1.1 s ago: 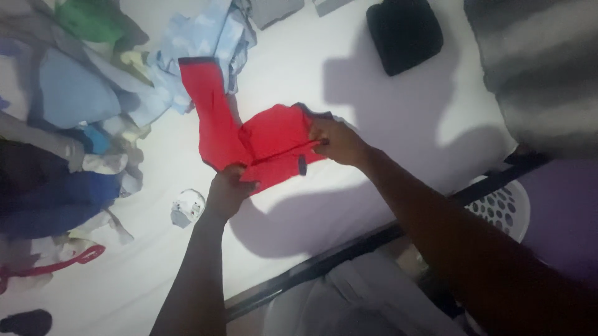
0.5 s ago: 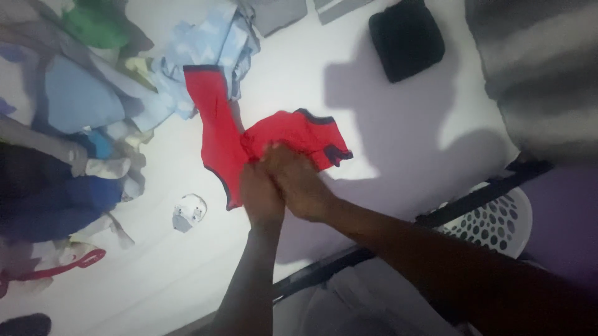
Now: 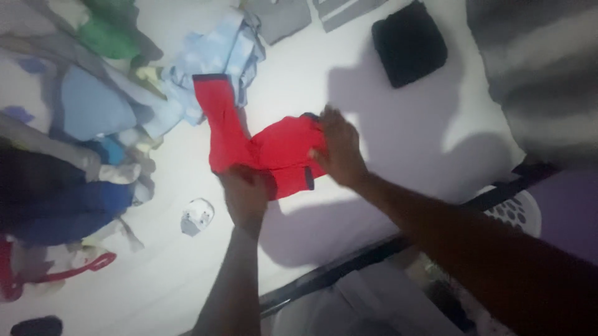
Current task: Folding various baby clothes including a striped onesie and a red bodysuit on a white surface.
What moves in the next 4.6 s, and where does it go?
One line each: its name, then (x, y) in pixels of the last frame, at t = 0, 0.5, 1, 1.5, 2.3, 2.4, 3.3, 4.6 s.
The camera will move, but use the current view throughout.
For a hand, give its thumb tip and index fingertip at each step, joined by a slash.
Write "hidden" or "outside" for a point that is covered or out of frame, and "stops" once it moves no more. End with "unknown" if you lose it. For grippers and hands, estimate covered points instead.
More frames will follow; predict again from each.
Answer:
red baby bodysuit with navy trim: (266, 154) (260, 158) (266, 161) (287, 166) (292, 165) (293, 166) (304, 163) (282, 173)
left hand: (257, 175)/(240, 169) (215, 144)/(207, 141) (221, 155)/(218, 154) (239, 177)/(242, 172) (240, 170)/(238, 164) (245, 167)/(241, 161) (296, 186)/(274, 155) (299, 154)/(313, 159)
right hand: (307, 149)/(320, 111) (296, 127)/(299, 119) (312, 121)/(313, 121) (328, 138)/(327, 135) (275, 159)/(278, 149) (286, 162)/(290, 158) (304, 179)/(315, 133) (295, 181)/(297, 175)

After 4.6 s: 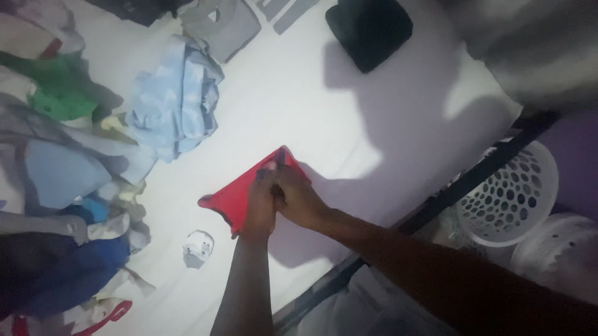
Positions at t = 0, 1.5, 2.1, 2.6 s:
red baby bodysuit with navy trim: (252, 191) (232, 196) (215, 194) (220, 194)
left hand: (265, 167)/(283, 168) (247, 188)/(246, 184) (204, 198)/(207, 201) (212, 208)/(206, 213)
right hand: (268, 195)/(268, 190) (250, 209)/(252, 190) (218, 213)/(201, 184) (221, 209)/(223, 170)

